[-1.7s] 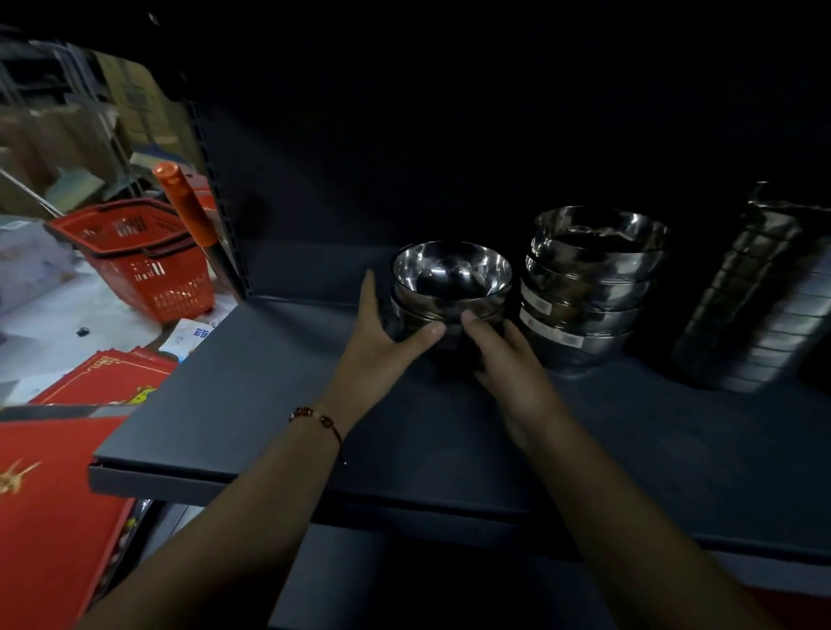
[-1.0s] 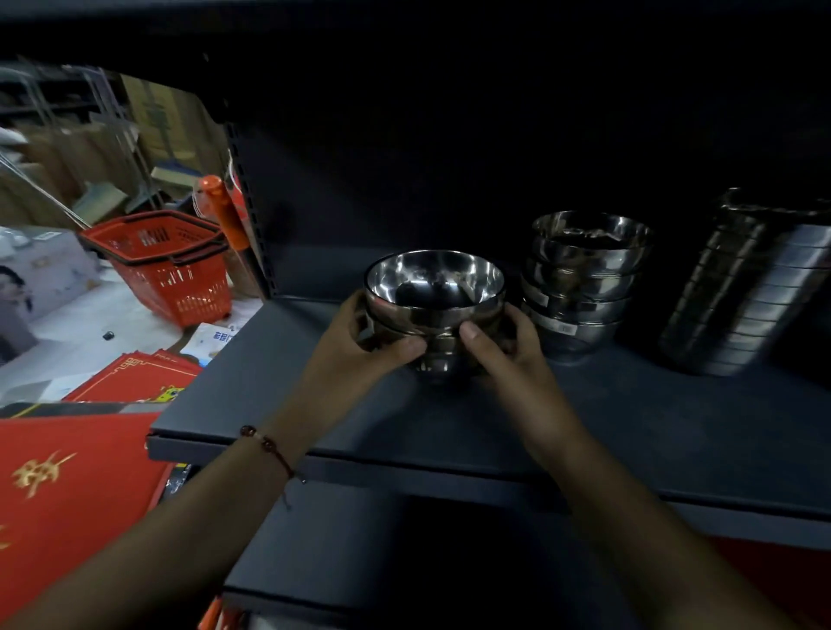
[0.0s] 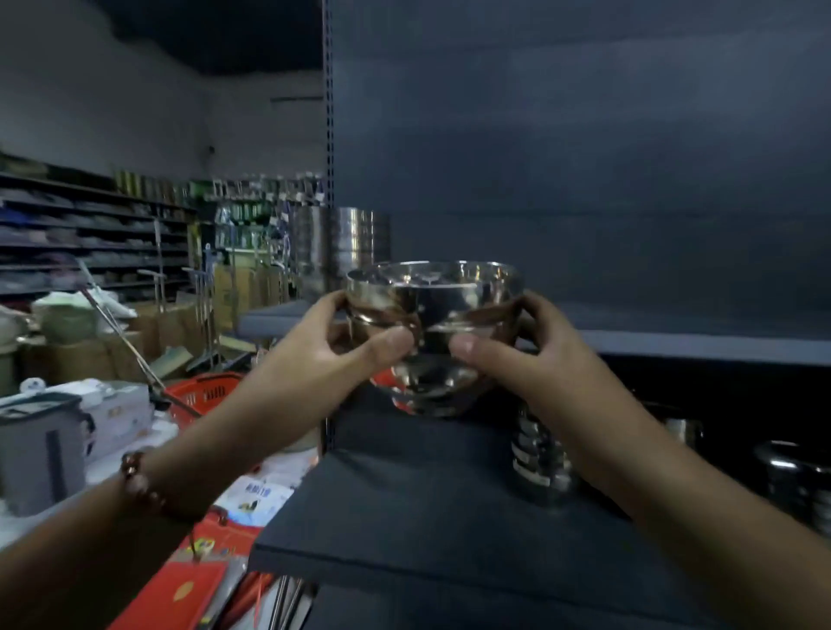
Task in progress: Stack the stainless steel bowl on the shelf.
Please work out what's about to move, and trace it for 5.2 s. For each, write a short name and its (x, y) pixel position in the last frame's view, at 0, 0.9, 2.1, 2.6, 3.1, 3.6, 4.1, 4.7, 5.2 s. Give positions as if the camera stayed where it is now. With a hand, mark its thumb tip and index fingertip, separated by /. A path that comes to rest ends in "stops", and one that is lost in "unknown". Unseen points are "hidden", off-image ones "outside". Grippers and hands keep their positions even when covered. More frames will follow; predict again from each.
stack of two steel bowls: (434, 333) (443, 273) hidden hidden hidden (434, 269) stops
stack of four labeled steel bowls: (543, 455) (543, 455) (543, 455) (550, 440) (544, 449) (538, 488) (571, 420) (567, 249) (550, 251)
left hand: (399, 331)/(385, 297) (432, 251)/(423, 260) (558, 528)/(536, 479) (553, 472)/(532, 437) (550, 480)/(522, 443) (545, 528)/(510, 465) (589, 497)/(518, 378) (590, 257)/(552, 235) (570, 246)/(511, 235)
right hand: (451, 348)/(471, 295) (452, 257)/(460, 253) (565, 538)/(574, 488) (556, 461)/(573, 449) (559, 479)/(565, 463) (558, 535)/(569, 486) (609, 507)/(617, 457) (589, 251)/(604, 251) (574, 247)/(575, 253)

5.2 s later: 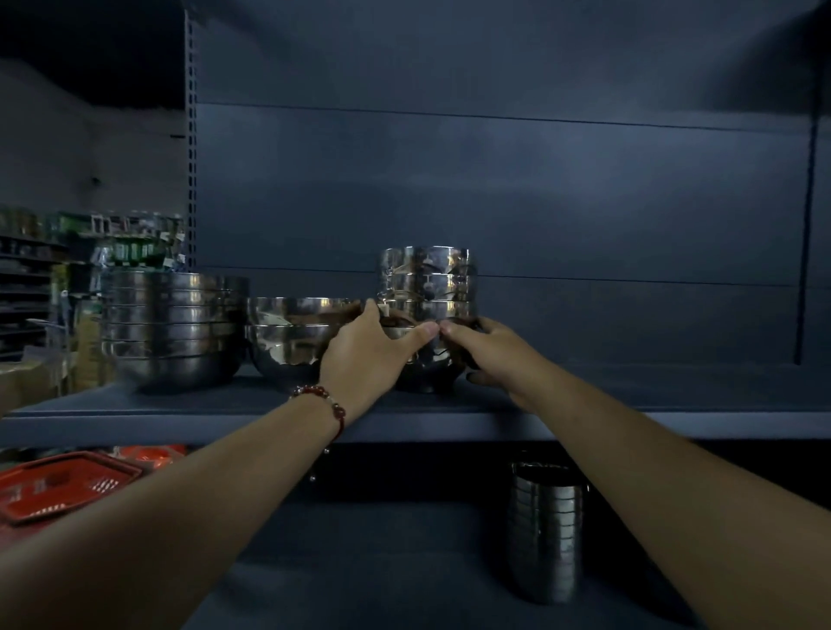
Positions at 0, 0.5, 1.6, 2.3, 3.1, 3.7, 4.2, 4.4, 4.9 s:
tall stack of steel bowls: (547, 530) (547, 530) (547, 530) (549, 518) outside (661, 374) (556, 304) (540, 299) (527, 302)
left hand: (435, 319)/(380, 302) (417, 387)/(392, 348) (546, 617)/(518, 562) (553, 569)/(521, 518) outside/(528, 622) (671, 519)/(637, 415) (572, 355)/(548, 324) (561, 347)/(533, 327) (600, 413)/(572, 355)
right hand: (440, 319)/(445, 323) (450, 390)/(456, 329) (580, 626)/(583, 578) (563, 567)/(565, 543) outside (785, 489)/(730, 456) (594, 319)/(598, 308) (566, 328)/(595, 308) (621, 412)/(619, 334)

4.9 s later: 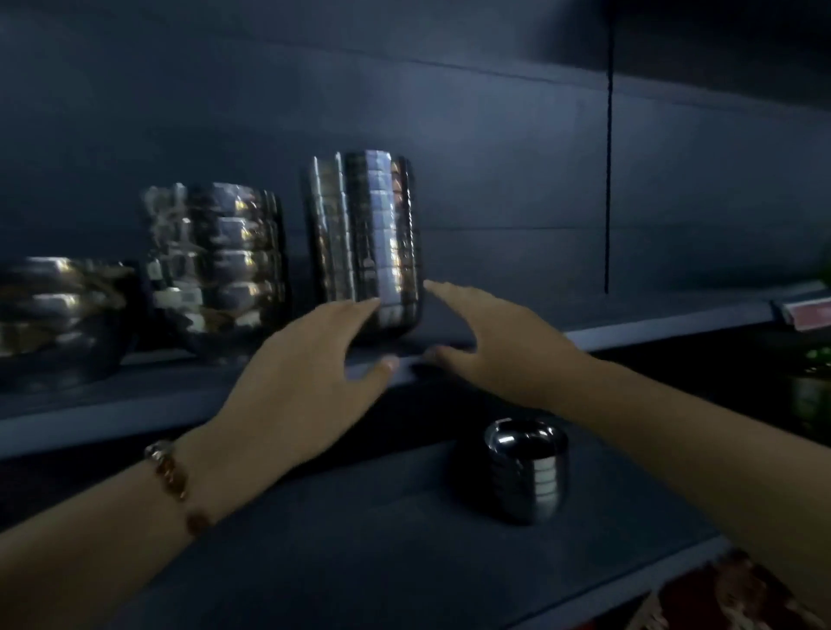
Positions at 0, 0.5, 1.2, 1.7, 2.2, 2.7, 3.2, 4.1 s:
short stack of steel bowls: (526, 468) (526, 468) (526, 464) (534, 502) (575, 534) (579, 310) (491, 269) (485, 272)
left hand: (397, 354)/(377, 298) (531, 580)/(507, 498) (538, 509)/(498, 459) (547, 556)/(508, 496) (585, 616)/(508, 486) (592, 348)/(552, 302) (497, 283)/(480, 279) (366, 364)/(347, 292)
right hand: (426, 350)/(424, 271) (582, 565)/(565, 486) (538, 492)/(550, 457) (552, 537)/(561, 493) (623, 593)/(636, 500) (658, 335)/(652, 293) (519, 262)/(536, 250) (432, 344)/(425, 273)

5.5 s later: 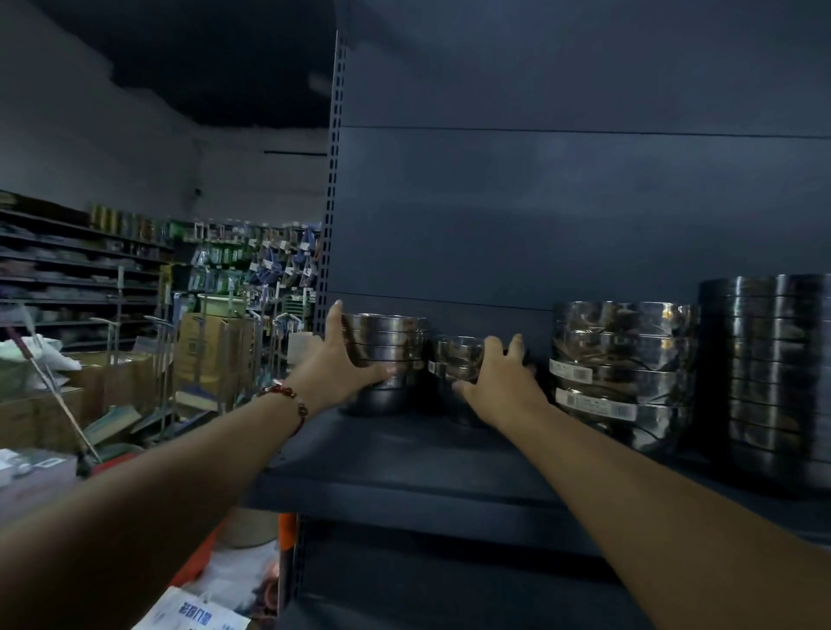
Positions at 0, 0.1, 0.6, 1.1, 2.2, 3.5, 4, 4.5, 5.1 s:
stack of two steel bowls: (470, 377) (473, 377) (490, 375) stops
stack of four labeled steel bowls: (623, 374) (623, 374) (623, 374) (591, 370) (604, 365) (687, 372) stops
tall stack of steel bowls: (773, 379) (773, 379) (773, 379) (773, 379) (773, 379) (709, 362) (697, 360) (712, 361) (712, 361)
short stack of steel bowls: outside outside outside outside outside outside outside outside (825, 404)
left hand: (393, 369)/(336, 300) (401, 370)/(342, 298) (488, 392)/(482, 318) (507, 369)/(478, 340) (615, 333)/(566, 311) (629, 383)/(621, 308) (632, 383)/(626, 311) (700, 391)/(700, 318) (729, 408)/(735, 314)
right hand: (456, 381)/(487, 340) (460, 381)/(492, 340) (556, 389)/(629, 284) (578, 389)/(630, 377) (571, 382)/(615, 368) (686, 399)/(784, 332) (675, 399)/(766, 337) outside (822, 394)/outside

